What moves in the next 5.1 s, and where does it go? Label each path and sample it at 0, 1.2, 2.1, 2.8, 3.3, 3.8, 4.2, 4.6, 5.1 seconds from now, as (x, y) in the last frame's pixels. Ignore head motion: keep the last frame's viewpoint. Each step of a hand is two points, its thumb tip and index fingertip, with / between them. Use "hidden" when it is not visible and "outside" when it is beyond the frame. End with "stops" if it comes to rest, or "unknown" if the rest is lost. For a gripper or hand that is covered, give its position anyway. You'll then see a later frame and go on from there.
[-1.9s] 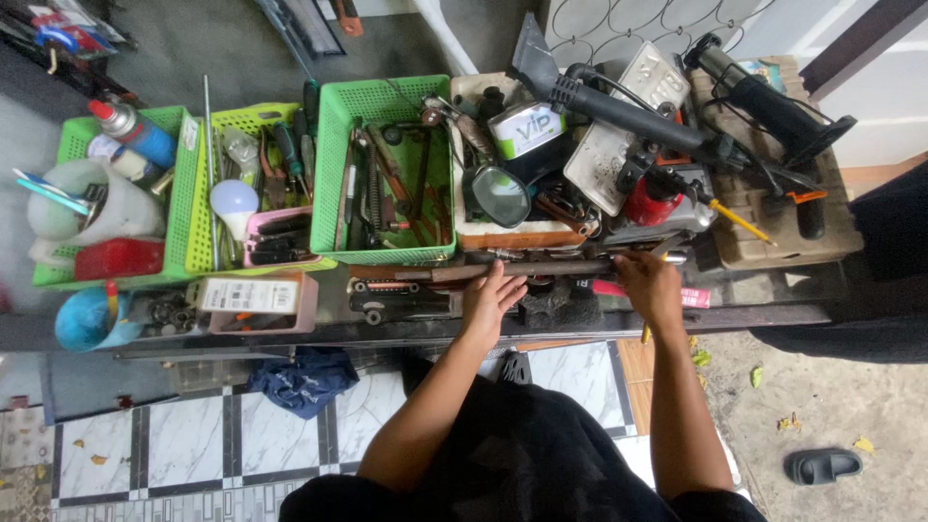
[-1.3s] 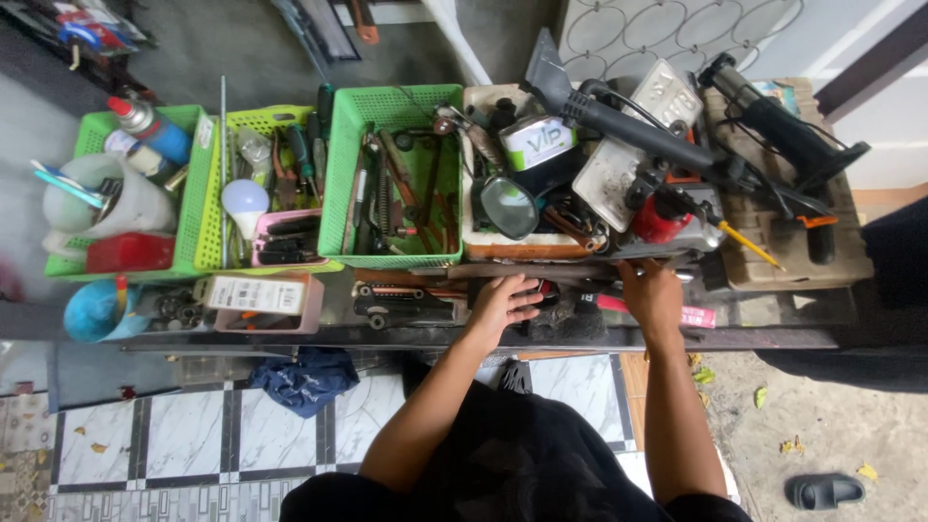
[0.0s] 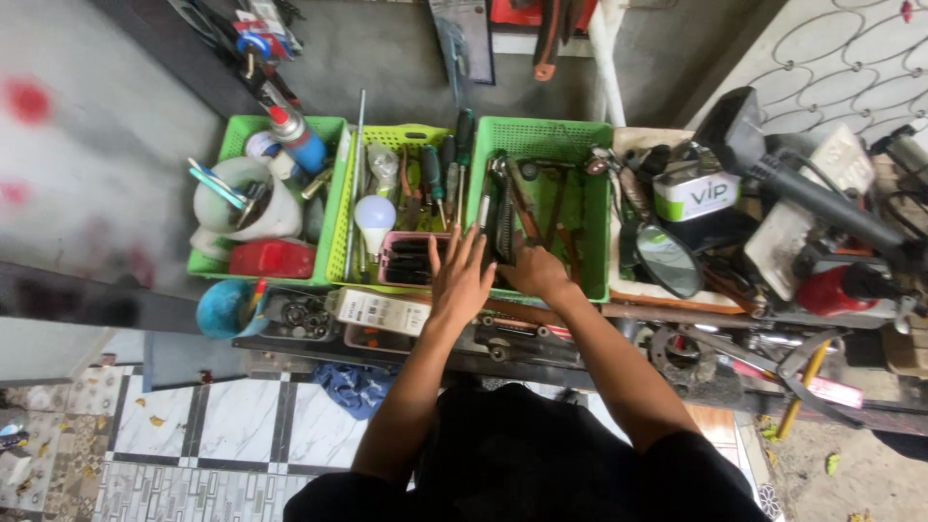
large black double ring wrench: (505, 215) (545, 225) (622, 302) (724, 352) (735, 350) (741, 352) (739, 357) (747, 356) (747, 356)
left hand: (494, 264)/(480, 235) (489, 232)/(472, 212) (554, 242)/(548, 223) (699, 377)/(652, 311) (692, 380)/(661, 322) (687, 381)/(668, 321) (691, 370)/(678, 321) (668, 349)/(656, 313) (578, 308)/(563, 284)
right hand: (499, 266)/(522, 230) (597, 260)/(601, 284) (733, 331)/(722, 352) (858, 368)/(829, 369) (851, 352)/(850, 354) (831, 355)/(880, 350) (819, 370)/(856, 352) (726, 356)/(750, 337) (613, 320)/(621, 291)

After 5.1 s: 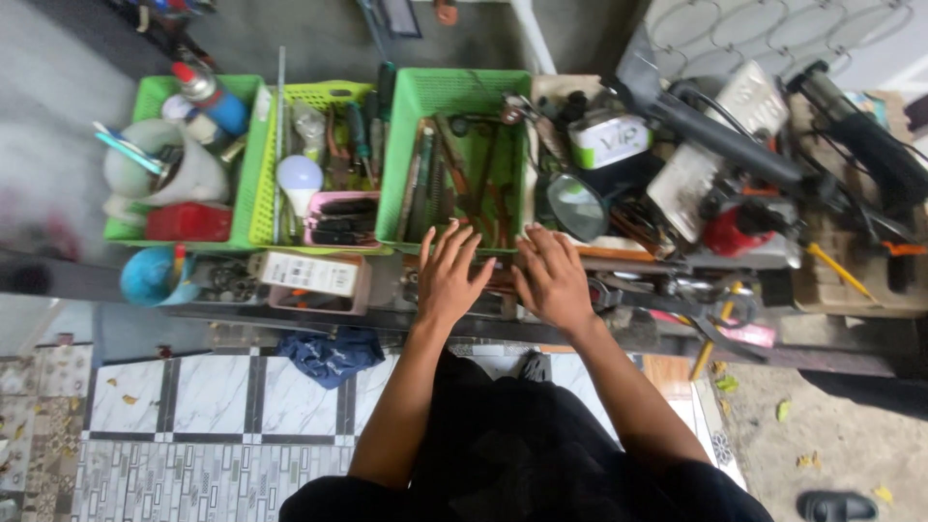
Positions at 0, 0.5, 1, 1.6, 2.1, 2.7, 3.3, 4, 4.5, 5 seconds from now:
long coil spring: (436, 186) (436, 186) (436, 186) (443, 175) (458, 183) (540, 256) (630, 278) (622, 275) (631, 270) (631, 270)
left hand: (490, 259)/(476, 236) (399, 208)/(392, 196) (397, 201)/(394, 191) (399, 201)/(394, 192) (422, 205)/(421, 192) (489, 240)/(492, 228) (576, 276)/(592, 264) (585, 280)/(588, 266) (480, 247)/(483, 230) (376, 194)/(376, 181)
right hand: (516, 268)/(519, 238) (423, 218)/(440, 194) (426, 210)/(445, 202) (424, 209)/(454, 195) (466, 191)/(478, 191) (557, 280)/(556, 247) (670, 289)/(668, 271) (650, 295)/(652, 269) (516, 268)/(509, 245) (412, 213)/(420, 212)

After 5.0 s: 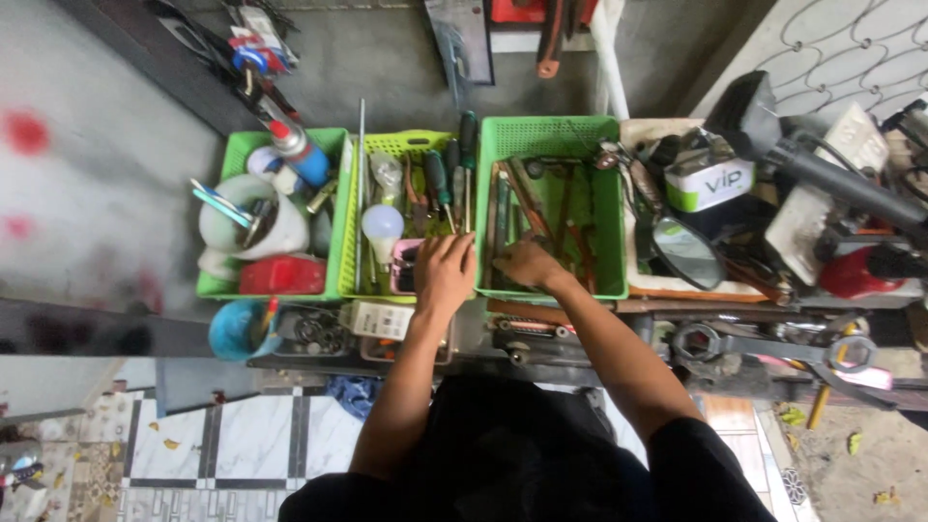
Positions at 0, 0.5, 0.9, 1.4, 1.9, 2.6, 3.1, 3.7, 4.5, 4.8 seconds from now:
rusty hacksaw blade: (492, 218) (497, 221) (511, 198) (473, 170) (455, 173) (472, 176) (472, 183) (467, 187) stops
left hand: (472, 247)/(471, 234) (474, 247)/(473, 235) (502, 234)/(500, 238) (493, 219)/(490, 214) (478, 220)/(473, 215) (492, 220)/(488, 217) (489, 230)/(487, 226) (483, 233)/(480, 231) stops
right hand: (495, 262)/(499, 260) (492, 260)/(506, 275) (520, 239)/(520, 248) (521, 245)/(526, 252) (501, 254)/(514, 259) (550, 249)/(570, 245) (515, 214)/(500, 193) (503, 205)/(494, 202) (506, 204)/(501, 205) (511, 207)/(499, 207)

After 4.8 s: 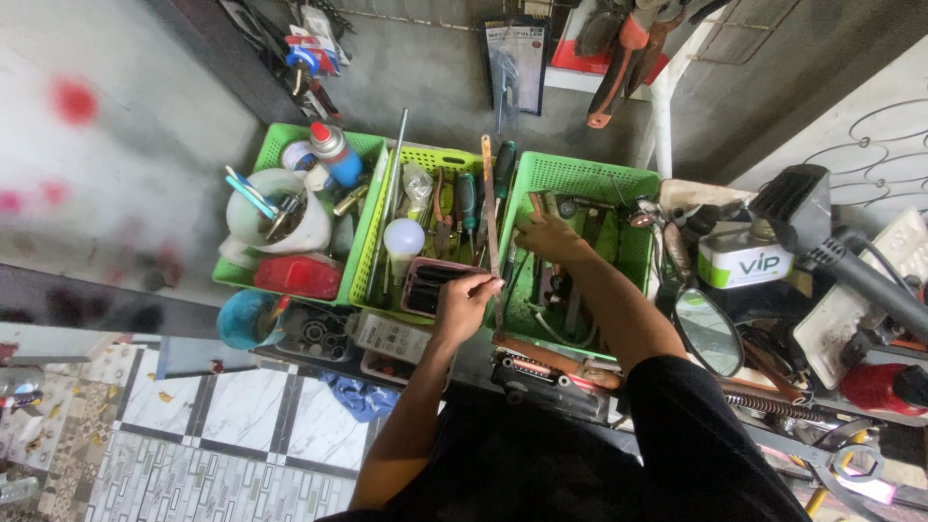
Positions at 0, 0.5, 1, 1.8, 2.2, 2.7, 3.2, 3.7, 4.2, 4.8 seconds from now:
rusty hacksaw blade: (493, 232) (475, 231) (484, 237) (469, 229) (510, 201) (532, 213) (536, 232) (522, 238) (497, 231) (473, 220)
thin dark metal rod: hidden hidden hidden hidden (636, 230) (658, 269) (617, 289) (621, 294) (595, 300) (584, 302)
left hand: (500, 282)/(498, 277) (483, 273)/(488, 273) (489, 278)/(494, 279) (478, 274)/(486, 276) (506, 264)/(512, 272) (524, 284)/(532, 292) (523, 293)/(525, 286) (517, 293)/(520, 288) (500, 288)/(502, 278) (481, 279)/(486, 279)
right hand: (532, 249)/(520, 246) (548, 234)/(546, 228) (527, 258)/(514, 239) (552, 230)/(544, 223) (632, 228)/(636, 227) (651, 270)/(656, 266) (674, 286)/(674, 281) (673, 301)/(674, 292) (622, 312)/(628, 292) (603, 308)/(604, 296)

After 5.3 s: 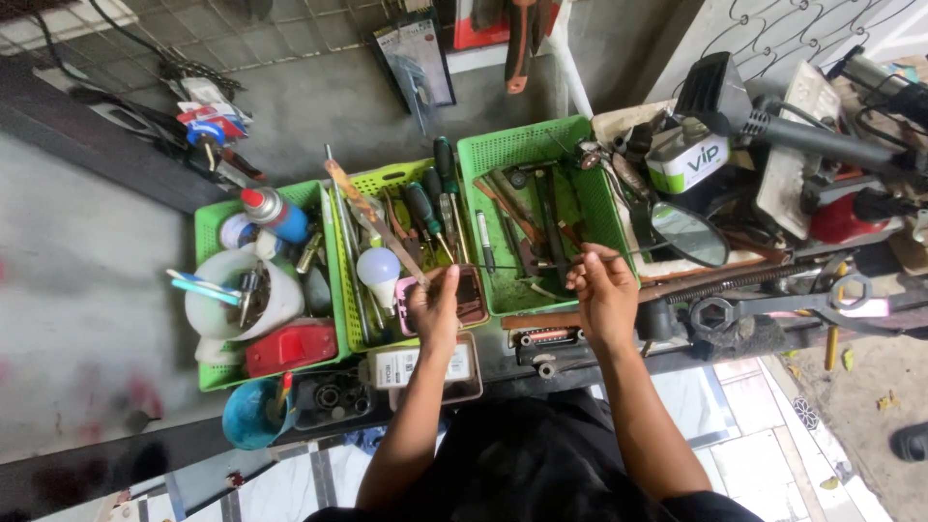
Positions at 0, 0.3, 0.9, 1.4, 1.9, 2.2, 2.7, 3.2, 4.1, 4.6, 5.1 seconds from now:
rusty hacksaw blade: (386, 235) (401, 235) (453, 224) (491, 225) (525, 245) (523, 253) (549, 275) (513, 283) (430, 252) (438, 247) (450, 232)
thin dark metal rod: (558, 262) (561, 264) (629, 261) (685, 257) (723, 267) (720, 303) (732, 304) hidden hidden hidden hidden
white and black marker: (486, 241) (486, 241) (486, 241) (486, 241) (486, 241) (486, 241) (486, 241) (486, 241) (486, 241) (469, 223) (493, 201)
left hand: (453, 270)/(452, 271) (465, 275)/(466, 273) (511, 273)/(512, 272) (558, 270)/(559, 267) (591, 286)/(589, 281) (578, 299)/(577, 287) (585, 315)/(580, 298) (527, 305)/(540, 292) (434, 276)/(454, 270) (445, 260)/(461, 255) (457, 249)/(471, 242)
right hand: (592, 255)/(587, 248) (563, 269)/(559, 264) (620, 263)/(618, 265) (672, 263)/(668, 266) (718, 272)/(714, 273) (736, 295)/(732, 301) (742, 297)/(725, 295) (632, 314)/(627, 315) (475, 258)/(485, 252) (481, 237)/(486, 229) (499, 224)/(503, 224)

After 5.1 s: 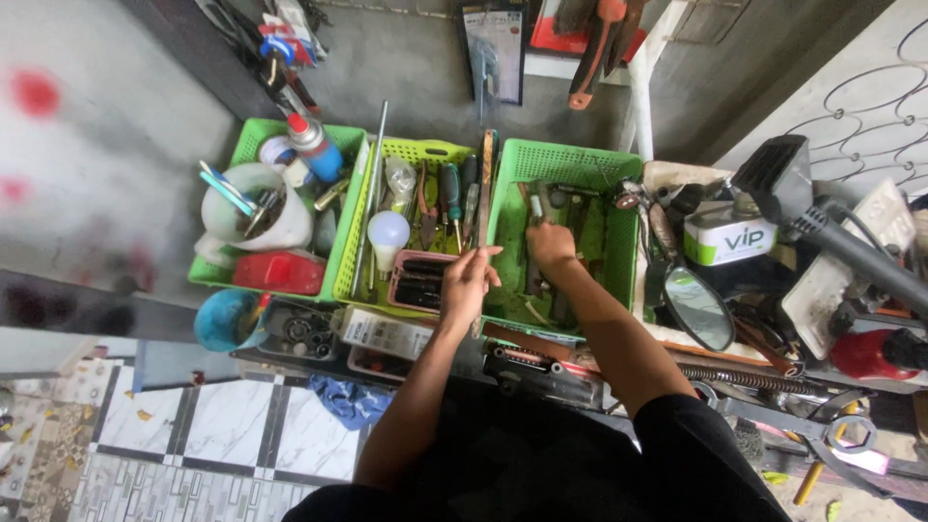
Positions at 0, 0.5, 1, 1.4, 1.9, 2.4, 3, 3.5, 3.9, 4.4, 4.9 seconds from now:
rusty hacksaw blade: (483, 232) (505, 239) (537, 205) (518, 214) (506, 224) stops
left hand: (484, 252)/(500, 249) (506, 251)/(520, 247) (513, 249)/(506, 234) (505, 250)/(511, 234) (509, 248)/(517, 237) (515, 274)/(515, 266) (498, 294)/(505, 274) (515, 270)/(515, 247) (506, 283)/(503, 269) (514, 280)/(525, 237) (522, 275)/(511, 219)
right hand: (536, 241)/(540, 243) (527, 226)/(535, 227) (537, 204)/(533, 217) (514, 222)/(513, 222) (512, 238)/(507, 224) (529, 234)/(528, 205) (535, 243)/(525, 222) (532, 243)/(534, 229) (524, 252)/(523, 234) (527, 245)/(535, 243) (513, 222)/(522, 188)

